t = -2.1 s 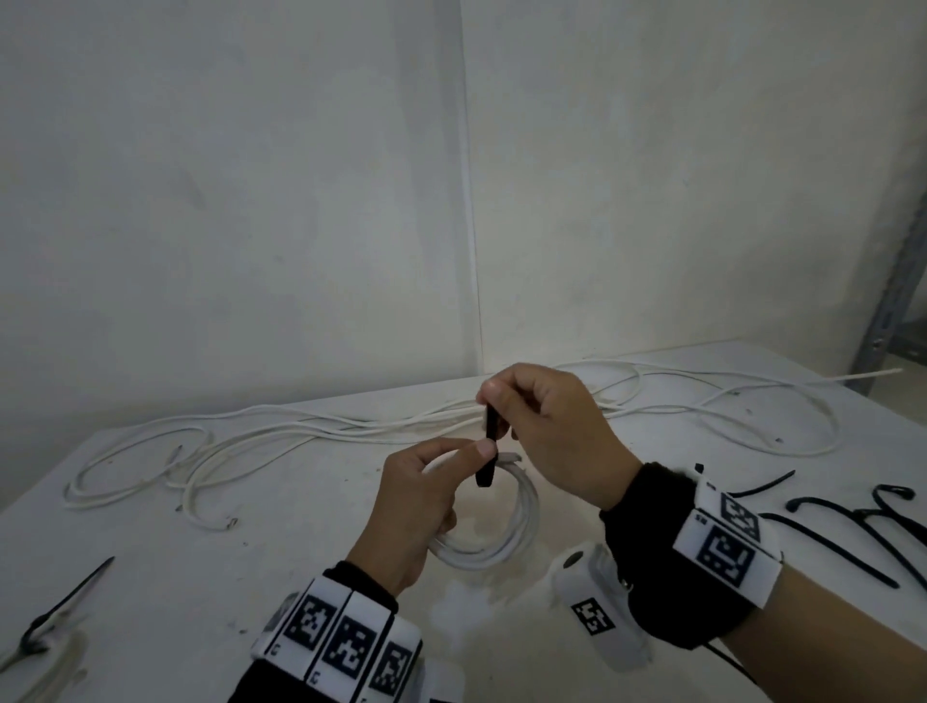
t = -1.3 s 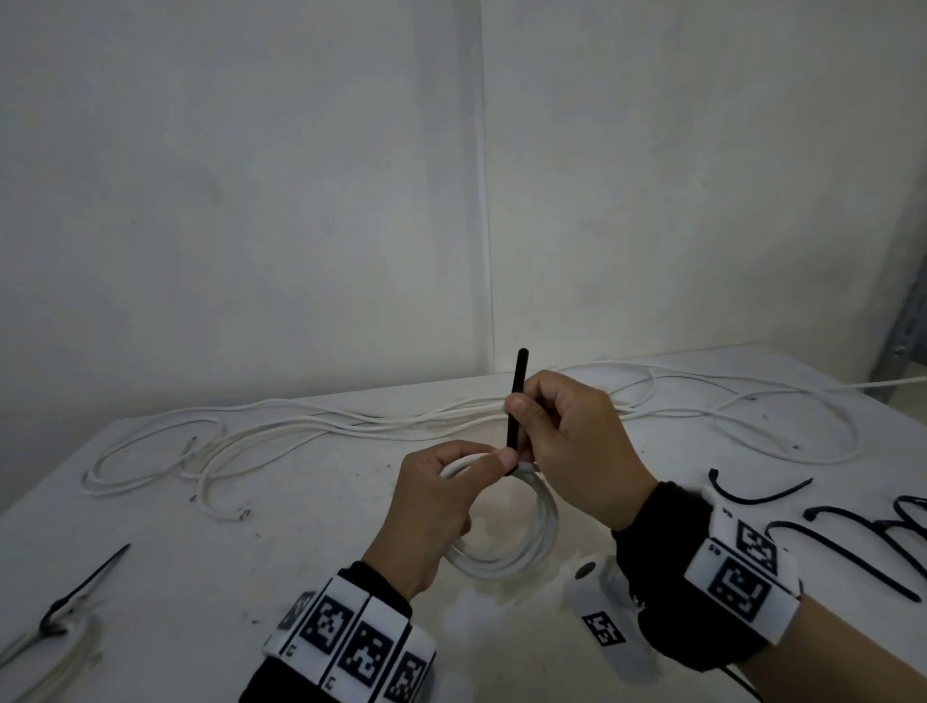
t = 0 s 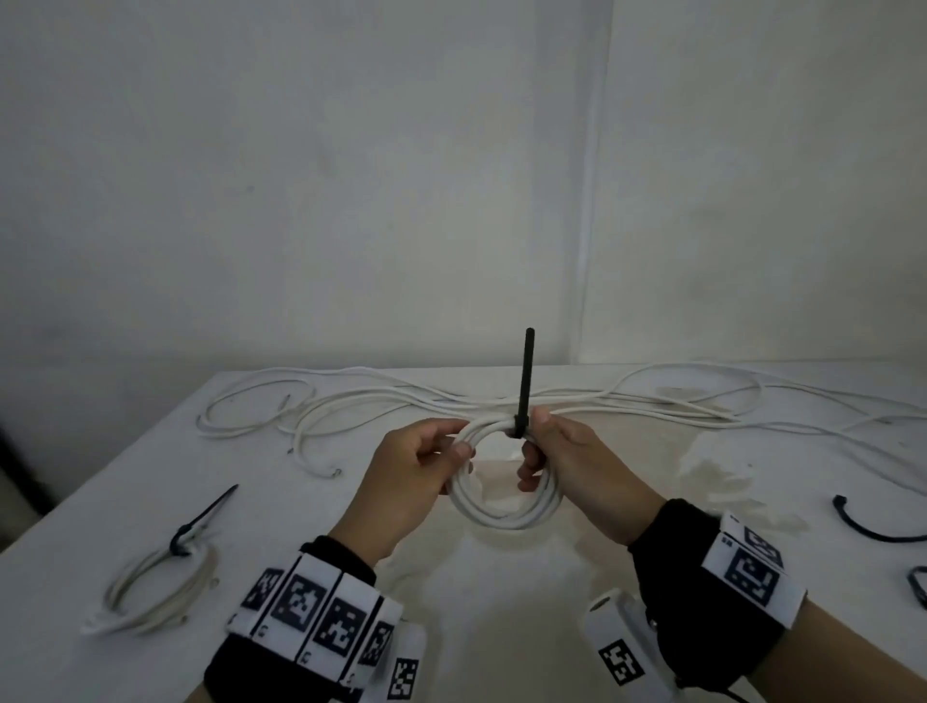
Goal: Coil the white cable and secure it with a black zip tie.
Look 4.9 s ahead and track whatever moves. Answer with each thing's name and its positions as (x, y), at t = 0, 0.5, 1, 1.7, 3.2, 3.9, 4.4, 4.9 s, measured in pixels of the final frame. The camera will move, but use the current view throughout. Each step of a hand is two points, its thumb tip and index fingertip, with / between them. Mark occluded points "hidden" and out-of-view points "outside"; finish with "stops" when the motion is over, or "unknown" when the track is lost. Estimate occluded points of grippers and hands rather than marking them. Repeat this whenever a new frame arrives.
small coiled white cable: (504, 473) (400, 492) (254, 548) (215, 555) (186, 550) stops
black zip tie: (526, 384) (419, 406) (281, 466) (229, 501) stops
long white cable: (463, 399) (463, 399) (463, 399) (463, 399) (412, 372) (477, 341) (472, 340) (488, 317)
left hand: (465, 443)/(474, 421) (358, 468)/(364, 446) (204, 524)/(219, 509) (169, 542)/(171, 536) (343, 403)/(311, 358) (367, 358)/(369, 374) (436, 327)/(444, 329) (364, 353)/(367, 373)
right hand: (529, 404)/(500, 432) (425, 454)/(423, 423) (354, 479)/(356, 460) (430, 442)/(442, 431) (465, 360)/(466, 360) (581, 317)/(575, 331) (488, 332)/(496, 336) (615, 294)/(607, 298)

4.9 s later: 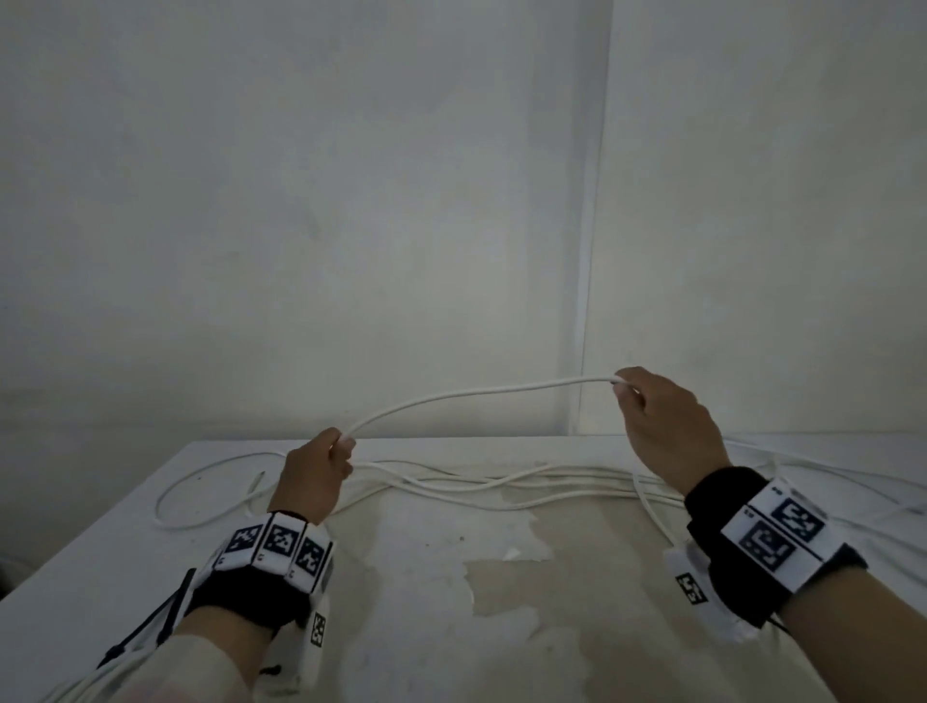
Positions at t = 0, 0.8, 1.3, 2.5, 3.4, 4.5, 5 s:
long white cable: (481, 391) (428, 443) (480, 540) (515, 587) (500, 567) (508, 565) (528, 562)
left hand: (344, 436)/(346, 460) (360, 416)/(389, 418) (463, 473)/(483, 524) (501, 509)/(502, 536) (485, 493)/(485, 508) (460, 486)/(472, 511) (492, 540)/(476, 545)
right hand: (619, 380)/(609, 381) (569, 573)/(547, 547) (508, 476)/(509, 488) (502, 488)/(512, 528) (509, 480)/(509, 522) (511, 483)/(510, 526) (520, 476)/(528, 518)

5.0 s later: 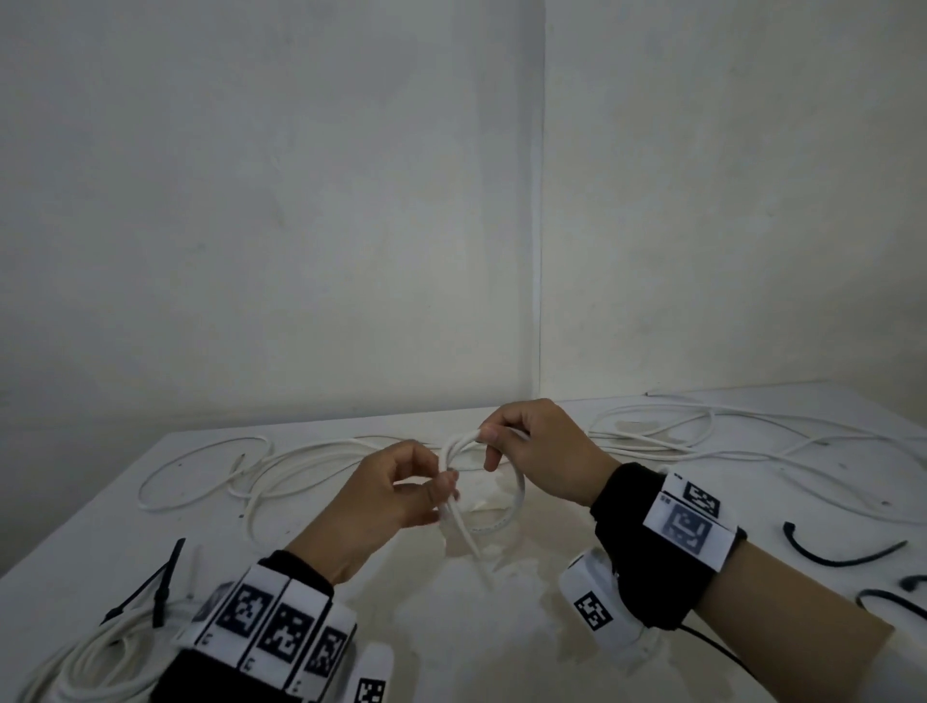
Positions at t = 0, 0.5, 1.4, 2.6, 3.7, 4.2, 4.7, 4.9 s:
long white cable: (481, 483) (470, 488) (477, 487) (441, 451) (474, 428) (483, 480) (448, 447) (407, 423)
left hand: (455, 477)/(441, 481) (460, 471)/(444, 477) (453, 442)/(452, 489) (397, 426)/(420, 453) (442, 427)/(456, 461) (463, 431)/(473, 472) (419, 393)/(422, 431) (364, 374)/(371, 410)
right hand: (477, 424)/(483, 454) (476, 434)/(488, 472) (493, 433)/(496, 462) (529, 420)/(534, 436) (458, 480)/(457, 479) (478, 427)/(489, 431) (535, 382)/(523, 388) (542, 403)/(524, 402)

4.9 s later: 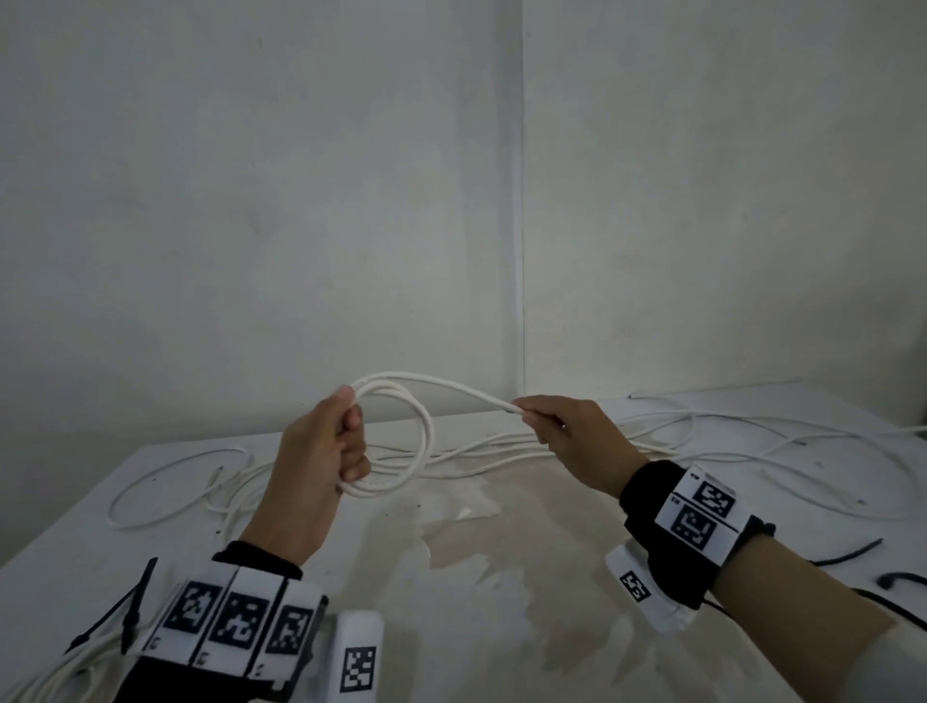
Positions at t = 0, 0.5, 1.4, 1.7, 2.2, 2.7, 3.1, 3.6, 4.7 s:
long white cable: (387, 433) (345, 406) (392, 431) (456, 477) (456, 494) (470, 493) (463, 491) (482, 506) (482, 515)
left hand: (341, 385)/(347, 422) (308, 372)/(321, 407) (374, 408)/(388, 446) (437, 448)/(452, 494) (436, 424)/(431, 477) (440, 429)/(438, 478) (441, 431)/(423, 477) (457, 448)/(452, 498) (455, 454)/(437, 497)
right hand: (524, 409)/(506, 409) (468, 497)/(465, 505) (443, 508)/(452, 524) (435, 477)/(451, 463) (469, 417)/(467, 456) (474, 415)/(482, 458) (478, 423)/(475, 462) (485, 429)/(497, 468) (493, 442)/(486, 475)

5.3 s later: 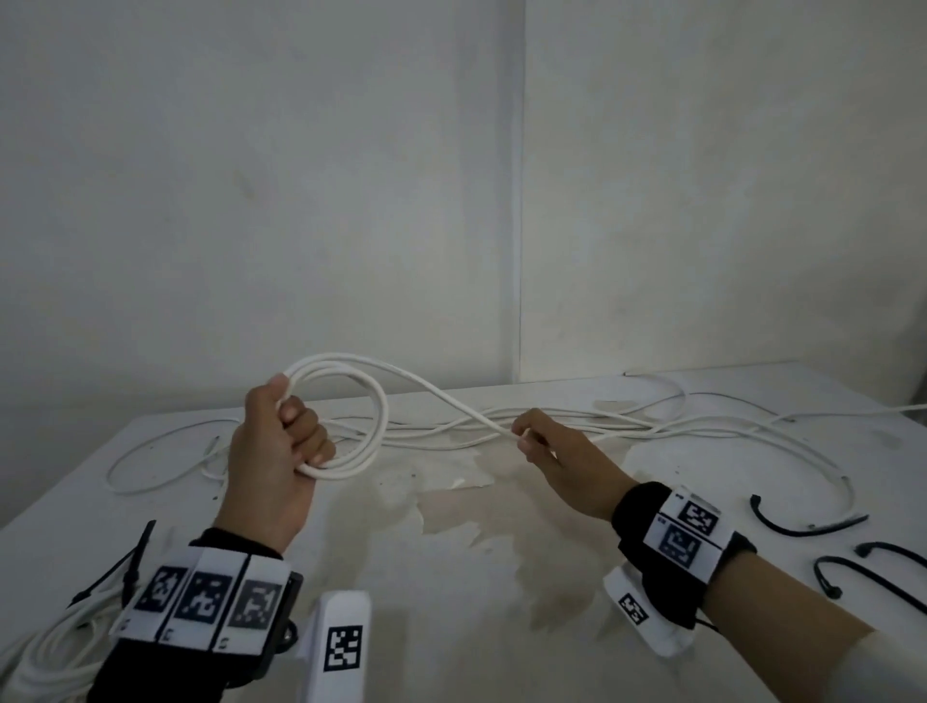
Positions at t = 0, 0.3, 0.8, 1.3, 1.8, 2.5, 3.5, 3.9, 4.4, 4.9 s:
long white cable: (336, 416) (308, 396) (384, 413) (449, 494) (447, 486) (459, 476) (450, 453) (346, 415) (352, 401) (426, 451)
left hand: (284, 374)/(279, 416) (260, 358)/(262, 399) (362, 379)/(367, 417) (425, 418)/(432, 460) (431, 411)/(406, 461) (440, 426)/(432, 467) (410, 391)/(397, 438) (282, 366)/(287, 415) (302, 358)/(319, 402) (422, 412)/(433, 449)
right hand: (518, 437)/(510, 440) (493, 460)/(491, 468) (412, 520)/(428, 525) (425, 437)/(437, 438) (430, 408)/(425, 420) (451, 402)/(468, 444) (498, 395)/(493, 423) (522, 404)/(515, 404) (457, 490)/(452, 484) (409, 461)/(425, 443)

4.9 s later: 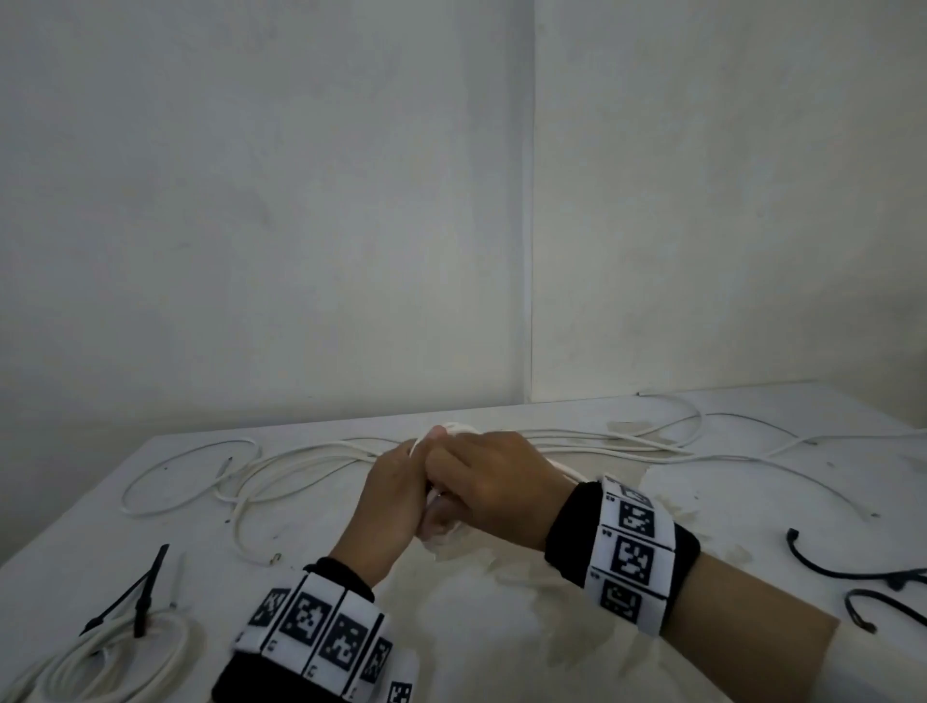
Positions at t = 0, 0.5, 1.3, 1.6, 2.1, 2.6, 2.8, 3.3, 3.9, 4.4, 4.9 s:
long white cable: (440, 478) (455, 534) (420, 444) (424, 450) (451, 464) (462, 508) (465, 491) (478, 544) (490, 512) (470, 511) (488, 500)
left hand: (436, 438)/(447, 476) (440, 451)/(438, 514) (366, 384)/(367, 442) (363, 388)/(370, 447) (391, 432)/(430, 475) (435, 415)/(441, 487) (409, 417)/(428, 473) (475, 433)/(453, 500) (454, 434)/(467, 492) (442, 431)/(436, 490) (450, 421)/(451, 482)
right hand: (424, 489)/(440, 471) (467, 412)/(485, 420) (486, 421)/(471, 452) (468, 427)/(452, 452) (480, 428)/(479, 450) (469, 460)/(482, 475) (472, 442)/(469, 442) (463, 474)/(458, 459) (488, 453)/(492, 457) (524, 424)/(516, 433) (517, 424)/(504, 448)

